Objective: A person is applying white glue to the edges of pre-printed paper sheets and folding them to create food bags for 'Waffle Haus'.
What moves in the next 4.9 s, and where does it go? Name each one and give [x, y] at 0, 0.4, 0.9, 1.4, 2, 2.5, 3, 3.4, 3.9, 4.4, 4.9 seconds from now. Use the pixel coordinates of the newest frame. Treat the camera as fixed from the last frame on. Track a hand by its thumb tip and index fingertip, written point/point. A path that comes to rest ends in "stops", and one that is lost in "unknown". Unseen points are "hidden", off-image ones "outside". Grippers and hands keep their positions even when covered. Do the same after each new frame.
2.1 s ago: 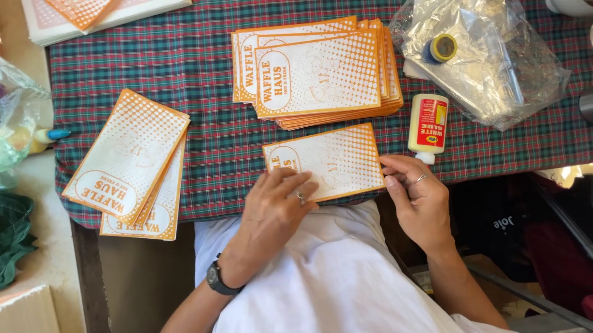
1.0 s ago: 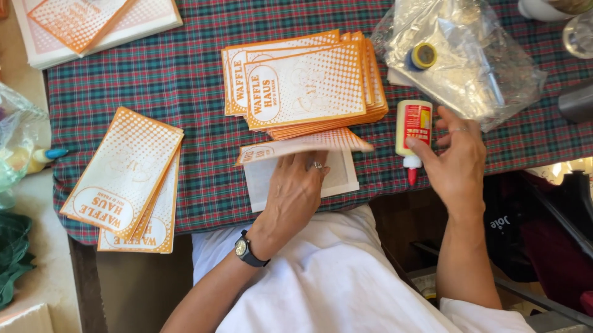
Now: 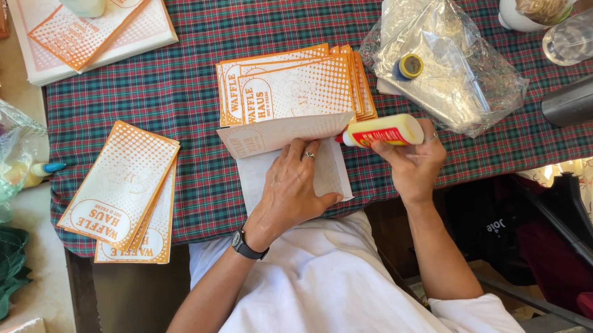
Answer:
white glue bottle: [383, 132] [388, 148] [382, 147] [381, 144] [382, 143] [388, 140] [391, 169] [417, 180] [373, 190] [288, 213] [413, 141]
Waffle Haus paper bag: [289, 157] [288, 154] [288, 158] [289, 160] [289, 159] [287, 160] [286, 160] [289, 159] [285, 158] [283, 148] [288, 177]
left hand: [337, 202]/[316, 141] [337, 201]/[314, 140] [337, 206]/[315, 142] [335, 206]/[314, 142] [334, 205]/[314, 141] [331, 202]/[314, 144] [331, 215]/[314, 142] [333, 200]/[317, 144] [299, 201]/[316, 160] [300, 176]/[313, 169] [312, 246]/[302, 251]
right hand: [378, 142]/[397, 127] [383, 157]/[401, 142] [380, 154]/[395, 136] [380, 152]/[395, 133] [380, 151]/[396, 131] [383, 152]/[404, 134] [384, 182]/[402, 162] [412, 192]/[433, 174] [369, 203]/[386, 186] [280, 228]/[292, 202] [417, 133]/[416, 129]

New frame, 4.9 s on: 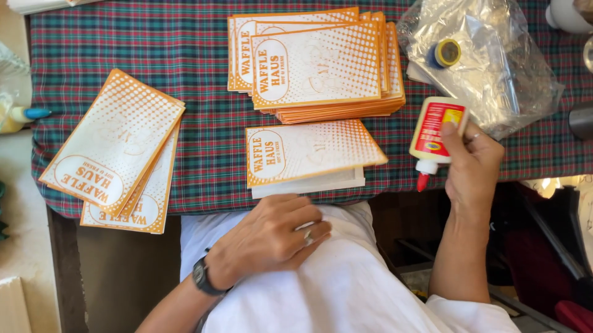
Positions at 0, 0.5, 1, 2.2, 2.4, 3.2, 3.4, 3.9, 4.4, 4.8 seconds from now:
left hand: [332, 228]/[320, 232] [279, 198]/[284, 194] [276, 196]/[285, 189] [282, 192]/[285, 183] [284, 197]/[286, 186] [275, 185]/[279, 180] [271, 184]/[280, 180] [320, 146]/[331, 139] [254, 144]/[257, 122] [327, 187]/[311, 137]
right hand: [445, 124]/[443, 120] [363, 188]/[363, 182] [364, 182]/[358, 183] [366, 184]/[358, 182] [377, 174]/[363, 174] [360, 176]/[358, 165] [360, 177]/[354, 137] [358, 180]/[350, 131] [357, 177]/[349, 129] [357, 183]/[350, 133]

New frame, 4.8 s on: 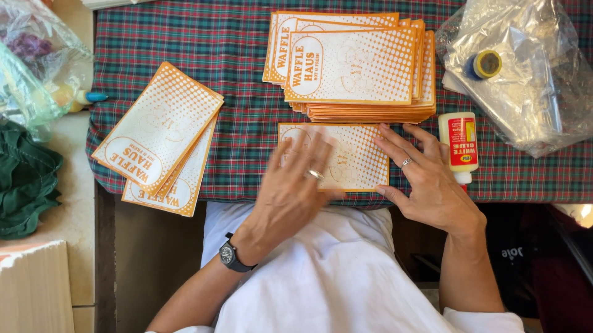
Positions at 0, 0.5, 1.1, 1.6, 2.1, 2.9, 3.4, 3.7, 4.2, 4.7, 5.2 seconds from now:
white glue bottle: [459, 144] [459, 144] [459, 144] [459, 144] [459, 144] [465, 147] [441, 132] [440, 157] [465, 183] [412, 188] [327, 190]
Waffle Haus paper bag: [334, 157] [234, 115] [164, 135] stops
Waffle Haus paper bag: [350, 65] [358, 68] [329, 153] [333, 154] [344, 153] [335, 150] [334, 151] [335, 147] [336, 146] [339, 146] [339, 123]
left hand: [347, 191]/[337, 141] [198, 144]/[180, 175] [321, 192]/[317, 165] [324, 188]/[318, 179] [371, 201]/[368, 199] [371, 179]/[361, 134] [373, 195]/[366, 125] [368, 196]/[361, 129] [371, 185]/[354, 143] [366, 163]/[351, 158] [356, 140]/[364, 136]
right hand: [378, 190]/[375, 140] [368, 117]/[372, 81] [351, 188]/[343, 178] [419, 173]/[401, 166] [405, 176]/[385, 168] [454, 157]/[487, 141] [430, 139]/[459, 127] [431, 167]/[458, 154] [455, 196]/[487, 180] [398, 200]/[425, 184] [311, 202]/[330, 178]

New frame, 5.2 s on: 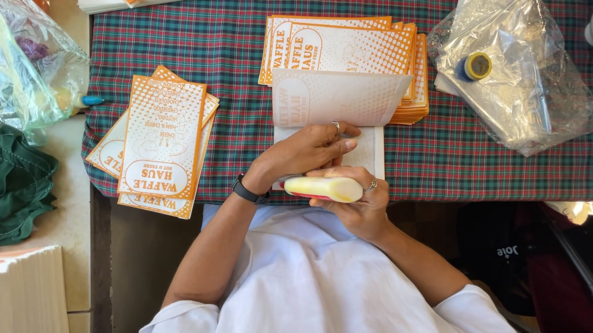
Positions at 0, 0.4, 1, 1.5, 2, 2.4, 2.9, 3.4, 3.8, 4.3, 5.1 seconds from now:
white glue bottle: [323, 189] [339, 178] [453, 143] [460, 145] stops
Waffle Haus paper bag: [334, 123] [329, 121] [341, 151] [340, 155] [337, 156] [337, 156] [337, 156] [328, 157] [328, 154] [332, 158] [168, 118]
Waffle Haus paper bag: [348, 52] [348, 52] [348, 52] [348, 52] [348, 52] [348, 52] [348, 52] [348, 52] [348, 52] [348, 52] [339, 153]
left hand: [351, 140]/[359, 136] [346, 135]/[354, 137] [330, 221]/[335, 217] [297, 193]/[307, 188] [295, 191]/[305, 186] [294, 190]/[304, 187] [295, 184]/[305, 183] [356, 162]/[363, 148] [279, 146]/[286, 120] [343, 217]/[352, 163] [230, 129]/[223, 128]
right hand: [308, 201]/[326, 177] [331, 198]/[354, 166] [462, 140]/[490, 122] [381, 187]/[375, 189] [381, 188]/[374, 190] [383, 186]/[377, 187] [384, 183]/[379, 161] [383, 189]/[375, 136] [382, 188]/[375, 133] [383, 138]/[383, 123] [394, 176]/[391, 161]

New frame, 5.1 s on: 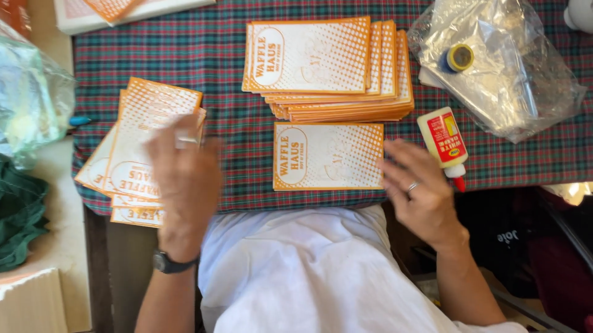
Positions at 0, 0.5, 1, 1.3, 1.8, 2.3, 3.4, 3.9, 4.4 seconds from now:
white glue bottle: [443, 140] [439, 145] [459, 160] [438, 156] [433, 149] [431, 129] [413, 187] [328, 195] [454, 153]
Waffle Haus paper bag: [328, 156] [326, 158] [337, 156] [333, 155] [327, 153] [328, 147] [340, 149] [337, 144] [337, 155]
left hand: [219, 141]/[212, 140] [331, 187]/[331, 175] [348, 166]/[345, 158] [349, 177]/[361, 174] [354, 181]/[353, 160] [356, 182]/[354, 160] [346, 159]/[343, 157] [337, 129]/[350, 151] [345, 216]/[341, 207]
right hand: [383, 176]/[380, 162] [436, 158]/[448, 139] [452, 172]/[471, 156] [429, 168]/[452, 152] [422, 158]/[445, 147] [419, 137]/[442, 128] [402, 199]/[420, 182] [318, 206]/[331, 183] [467, 148]/[479, 135]

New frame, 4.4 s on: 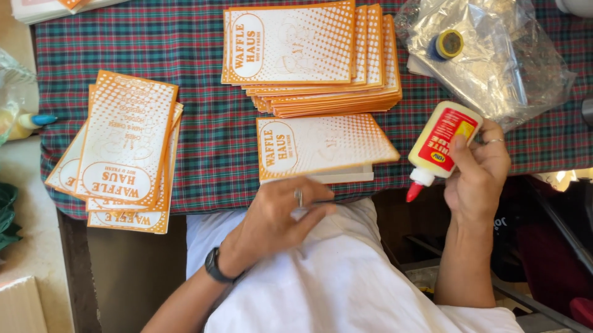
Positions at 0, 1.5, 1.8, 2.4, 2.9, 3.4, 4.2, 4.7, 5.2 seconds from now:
Waffle Haus paper bag: [323, 146] [326, 151] [326, 151] [326, 152] [322, 162] [322, 163] [311, 161] [309, 162] [280, 179]
left hand: [333, 209]/[329, 199] [289, 185]/[299, 174] [290, 187]/[299, 175] [286, 181]/[294, 177] [291, 195]/[287, 190] [291, 192]/[288, 188] [321, 152]/[326, 122] [245, 156]/[241, 131] [242, 193]/[272, 168]
right hand: [457, 136]/[469, 122] [376, 179]/[367, 177] [375, 179]/[367, 177] [374, 183]/[366, 177] [369, 191]/[362, 189] [366, 183]/[362, 167] [363, 190]/[358, 133] [363, 192]/[357, 134] [345, 96]/[331, 65]

